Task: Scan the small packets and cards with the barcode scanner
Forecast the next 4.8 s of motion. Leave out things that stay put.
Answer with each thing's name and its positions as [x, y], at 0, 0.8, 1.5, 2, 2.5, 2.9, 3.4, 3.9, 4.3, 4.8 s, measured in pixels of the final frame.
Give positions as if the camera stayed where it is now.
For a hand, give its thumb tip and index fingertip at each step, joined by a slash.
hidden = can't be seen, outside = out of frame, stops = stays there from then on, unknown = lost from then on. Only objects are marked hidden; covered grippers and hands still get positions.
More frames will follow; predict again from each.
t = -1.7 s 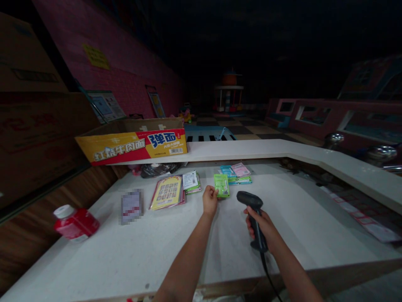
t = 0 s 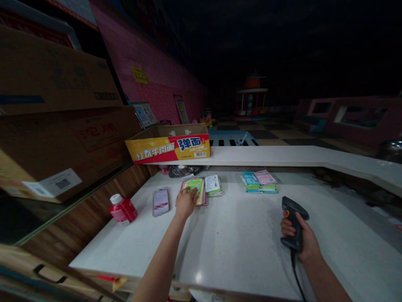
black barcode scanner: [295, 221] [285, 221] [281, 217] [283, 218] [268, 229] [269, 231] [273, 218] [282, 216] stops
blue packet: [250, 178] [250, 178] [250, 174] [235, 191] [230, 191] [231, 191] [231, 191] [234, 193] [208, 180] [196, 184]
left hand: [197, 194]/[196, 189] [220, 187]/[222, 181] [248, 175]/[245, 175] [233, 193]/[228, 192] [228, 195]/[225, 193] [227, 196]/[225, 194] [229, 195]/[226, 194] [230, 197]/[229, 197] [202, 185]/[203, 186] [189, 186]/[190, 185]
right hand: [292, 214]/[288, 213] [282, 214]/[274, 214] [278, 210]/[271, 212] [278, 211]/[272, 212] [255, 223]/[258, 226] [254, 224]/[262, 232] [263, 208]/[264, 212] [279, 209]/[273, 210] stops

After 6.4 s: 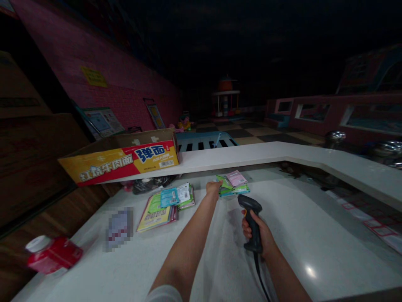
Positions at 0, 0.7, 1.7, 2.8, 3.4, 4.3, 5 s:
green packet: hidden [209, 197] [211, 197] hidden [159, 203] hidden [157, 202]
right hand: [250, 210]/[243, 213] [238, 216]/[239, 219] [241, 213]/[240, 217] [250, 215]/[246, 218] [250, 216]/[246, 218] [251, 215]/[246, 217] [252, 210]/[247, 213]

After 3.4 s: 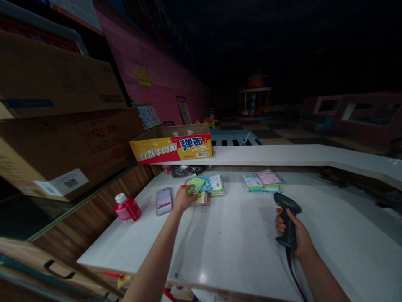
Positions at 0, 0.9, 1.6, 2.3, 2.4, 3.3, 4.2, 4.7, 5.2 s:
black barcode scanner: [288, 217] [288, 217] [289, 214] [291, 215] [290, 216] [281, 227] [279, 215] [283, 215] [283, 215]
white packet: [252, 180] [252, 180] [252, 177] [245, 190] [244, 190] [246, 196] [244, 194] [231, 184] [224, 182]
left hand: [198, 194]/[193, 186] [206, 182]/[201, 177] [250, 181]/[246, 184] [238, 193]/[234, 192] [238, 192]/[235, 193] [237, 194]/[238, 193] [236, 195]/[236, 194] [222, 188]/[220, 190] unknown
right hand: [284, 209]/[279, 212] [285, 208]/[279, 210] [287, 205]/[280, 207] [287, 206]/[280, 208] [286, 206]/[278, 208] [267, 229]/[276, 231] [277, 206]/[271, 208] [281, 208]/[275, 209] [281, 207]/[276, 209]

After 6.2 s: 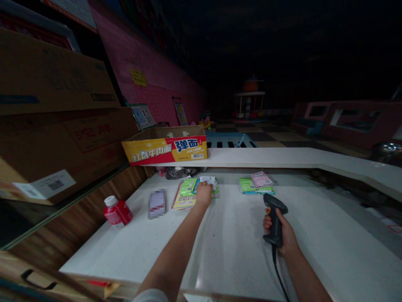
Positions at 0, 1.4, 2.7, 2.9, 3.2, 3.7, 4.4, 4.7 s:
black barcode scanner: [276, 216] [285, 213] [277, 230] [278, 230] [273, 217] stops
pink packet: [261, 180] [261, 175] [235, 193] [235, 193] [235, 195] [234, 193] [198, 183] [198, 183]
left hand: [210, 190]/[212, 187] [260, 179]/[253, 176] [230, 197]/[229, 201] [231, 197]/[230, 200] [232, 198]/[231, 201] [228, 196]/[228, 197] [193, 182]/[191, 183] [204, 191]/[203, 184]
right hand: [273, 209]/[269, 211] [286, 205]/[278, 208] [264, 224]/[270, 232] [265, 223]/[269, 230] [269, 205]/[263, 210] [275, 208]/[266, 210] stops

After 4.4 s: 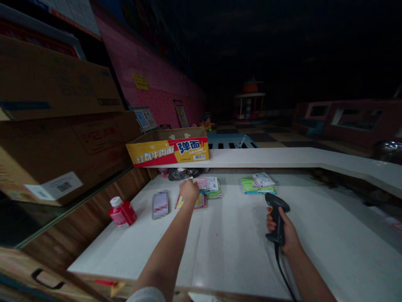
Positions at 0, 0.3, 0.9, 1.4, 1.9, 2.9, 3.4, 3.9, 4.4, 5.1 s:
black barcode scanner: [278, 216] [278, 215] [279, 214] [294, 215] [292, 213] [293, 215] [290, 215] [269, 225] [263, 225] [284, 214]
white packet: [263, 180] [263, 180] [263, 180] [263, 180] [261, 176] [245, 189] [237, 192] [235, 193] [240, 192] [247, 191]
left hand: [196, 183]/[194, 183] [206, 191]/[205, 185] [221, 187]/[221, 183] [259, 180]/[258, 179] [261, 182]/[255, 178] [242, 196]/[238, 196] [247, 198]/[245, 195] [245, 198]/[245, 197] unknown
right hand: [276, 207]/[269, 209] [276, 207]/[270, 210] [278, 206]/[271, 208] [294, 206]/[288, 208] [294, 205]/[287, 207] [294, 208]/[287, 209] [290, 207]/[284, 209] [263, 216]/[257, 220] [255, 216]/[254, 223] [284, 205]/[276, 207]

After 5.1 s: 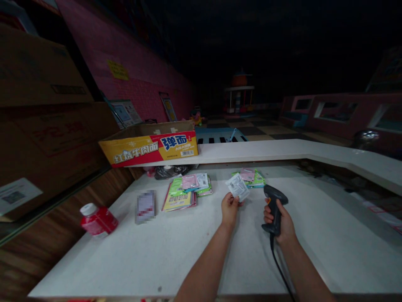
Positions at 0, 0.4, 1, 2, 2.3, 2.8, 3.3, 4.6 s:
white packet: [237, 187] [225, 183] [178, 184] stops
pink packet: [247, 174] [247, 174] [247, 174] [247, 174] [247, 174] [246, 174] [231, 187] [230, 186]
left hand: [241, 195]/[239, 194] [217, 189]/[216, 187] [170, 189]/[170, 189] [223, 179]/[224, 173] [244, 174]/[240, 174] [247, 177]/[243, 175] [230, 193]/[229, 195] [230, 192]/[227, 193]

